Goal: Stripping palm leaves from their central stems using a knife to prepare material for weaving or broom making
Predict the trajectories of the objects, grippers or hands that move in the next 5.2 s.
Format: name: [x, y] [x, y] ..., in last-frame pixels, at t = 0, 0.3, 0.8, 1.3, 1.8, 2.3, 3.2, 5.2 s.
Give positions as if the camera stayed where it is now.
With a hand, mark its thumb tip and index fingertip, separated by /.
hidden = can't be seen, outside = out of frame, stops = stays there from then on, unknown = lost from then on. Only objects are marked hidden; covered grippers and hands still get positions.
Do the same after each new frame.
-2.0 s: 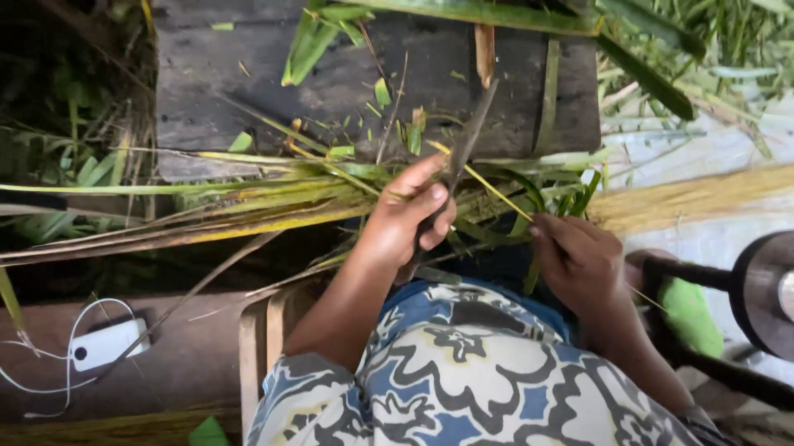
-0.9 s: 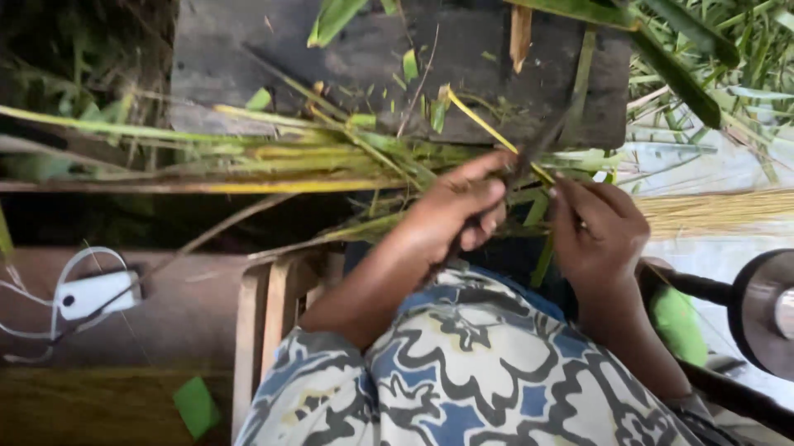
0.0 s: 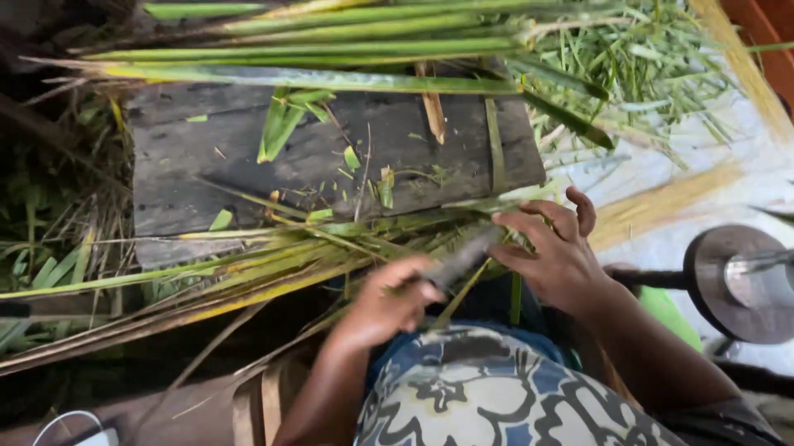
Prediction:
knife: [444, 275] [476, 298] [485, 286] [497, 275] [459, 227] [451, 235] [397, 224] [144, 218]
thin yellow palm midrib: [469, 285] [506, 162] [497, 133] [478, 152] [413, 150] [377, 170] [359, 199] hidden
left hand: [430, 288]/[436, 262] [467, 307]/[481, 288] [472, 294]/[476, 272] [479, 284]/[485, 276] [448, 237]/[453, 221] [440, 248]/[445, 225] [395, 239]/[393, 211] [155, 230]/[129, 207]
right hand: [499, 242]/[492, 247] [491, 220]/[486, 230] [476, 219]/[473, 222] [471, 217]/[473, 208] [458, 252]/[453, 229] [456, 251]/[453, 250] [497, 266]/[492, 256] unknown

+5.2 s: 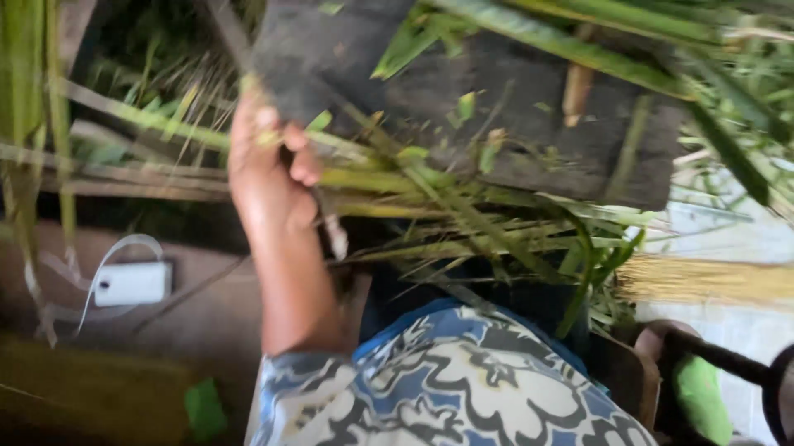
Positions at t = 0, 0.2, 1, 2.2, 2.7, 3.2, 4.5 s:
knife: [263, 99] [352, 109] [585, 234] [444, 160] [408, 126] [310, 80] [599, 171]
thin yellow palm midrib: hidden hidden [559, 159] [502, 163] [520, 165] hidden hidden
left hand: [271, 115]/[252, 82] [367, 138]/[369, 162] [564, 247]/[588, 211] [433, 174]/[447, 126] [402, 146]/[411, 102] [319, 132]/[317, 97] [604, 178]/[595, 157]

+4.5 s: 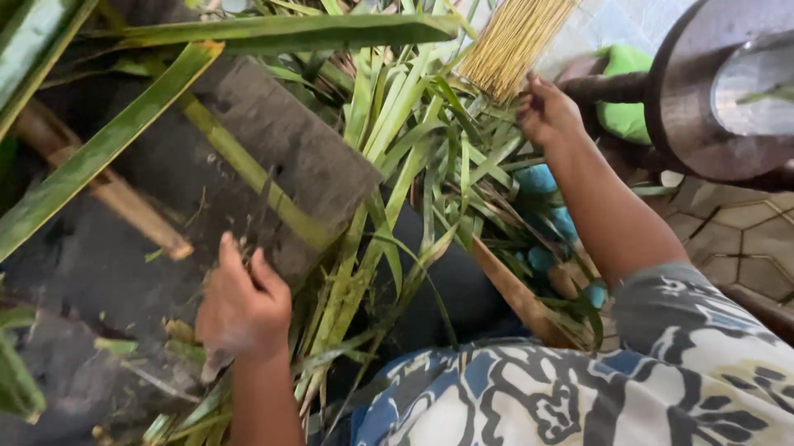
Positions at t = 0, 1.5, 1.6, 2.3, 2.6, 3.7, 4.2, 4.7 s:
knife: [249, 245] [237, 250] [239, 270] outside outside outside outside outside
bunch of long palm leaflets: [341, 285] [341, 285] [341, 285] [341, 285] outside [226, 390] [221, 407] outside
left hand: [258, 253]/[228, 236] [246, 256]/[218, 243] [246, 276]/[221, 266] outside outside outside outside outside
right hand: [528, 79]/[531, 72] [454, 139]/[467, 139] [455, 153]/[454, 148] [344, 409]/[318, 380] [300, 395]/[254, 391] [319, 320]/[280, 307] [322, 327]/[304, 309] [361, 412]/[281, 357]

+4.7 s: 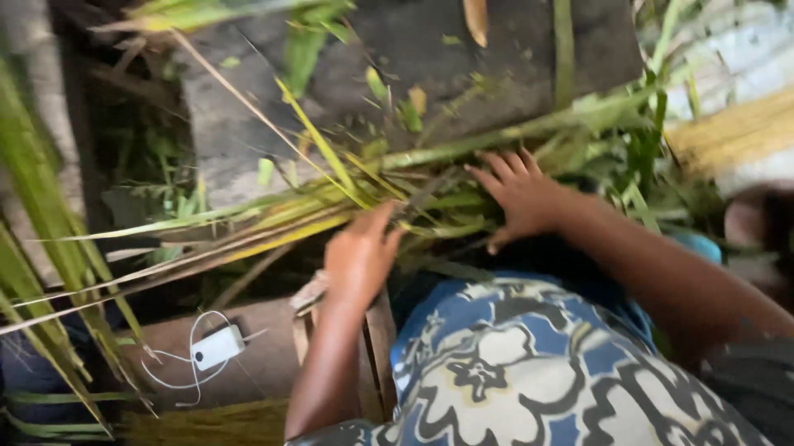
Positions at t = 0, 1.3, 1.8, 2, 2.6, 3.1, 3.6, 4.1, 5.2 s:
knife: [401, 213] [385, 198] [385, 197] [382, 195] [371, 193] [370, 190] [381, 183] [333, 269] [342, 275]
bunch of long palm leaflets: [347, 201] [369, 180] [357, 185] [361, 178] [342, 189] [342, 191] [415, 170] [357, 201] [368, 216]
left hand: [403, 232]/[393, 204] [390, 219]/[378, 181] [387, 219]/[369, 180] [378, 218]/[360, 184] [371, 208]/[358, 192] [365, 203]/[363, 186] [356, 182]/[364, 180] [325, 276]/[327, 266] [329, 293]/[325, 293]

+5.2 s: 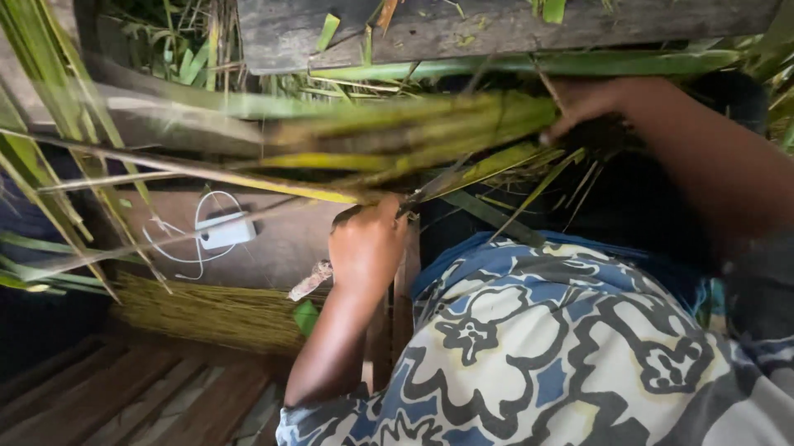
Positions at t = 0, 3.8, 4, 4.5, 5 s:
knife: [416, 198] [375, 112] [426, 144] [634, 156] [603, 152]
bunch of long palm leaflets: [434, 130] outside [458, 90] [507, 186] [525, 196]
left hand: [397, 215]/[392, 215] [429, 93]/[402, 93] [492, 118]/[467, 124] [629, 177]/[628, 159] [600, 168]/[599, 150]
right hand: [544, 143]/[537, 71] [557, 38]/[570, 45] [493, 105]/[501, 71] [515, 204]/[502, 181] [708, 91]/[687, 94]

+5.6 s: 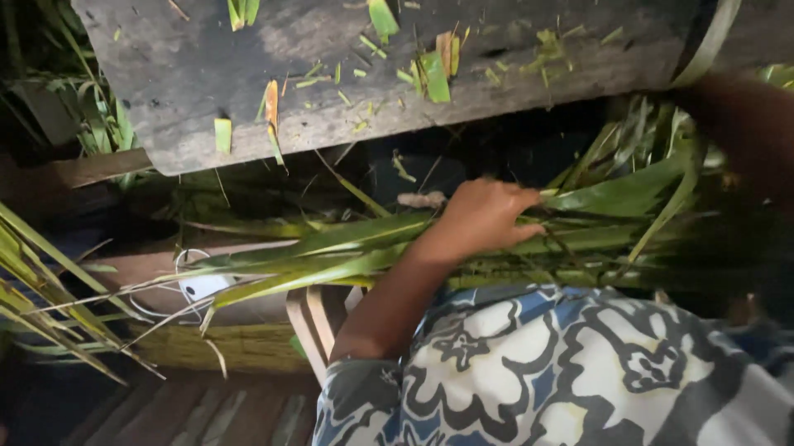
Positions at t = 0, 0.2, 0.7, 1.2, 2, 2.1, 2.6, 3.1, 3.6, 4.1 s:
knife: [540, 202] [536, 207] [483, 269] [309, 313] [503, 320] [512, 333] [511, 370] [440, 287] [448, 244] [399, 220]
bunch of long palm leaflets: [471, 248] [477, 254] [469, 285] [373, 386] stops
single green palm leaflet: hidden hidden [386, 141] [231, 261] [196, 308] [196, 304] [330, 284] [475, 257] [456, 223] [413, 217]
left hand: [539, 231]/[537, 202] [549, 232]/[539, 203] [519, 285]/[518, 231] [317, 326]/[356, 337] [490, 335]/[510, 295] [493, 348]/[515, 312] [488, 372]/[509, 362] [449, 266]/[449, 214] [443, 249]/[441, 185] [383, 227]/[369, 172]
right hand: [643, 91]/[637, 85] [659, 108]/[655, 99] [613, 205]/[604, 186] [576, 248]/[576, 197] [524, 302]/[507, 303] [524, 308]/[509, 321] [537, 348]/[563, 390] [541, 315]/[547, 353] [581, 340]/[582, 363] [671, 345]/[684, 391]

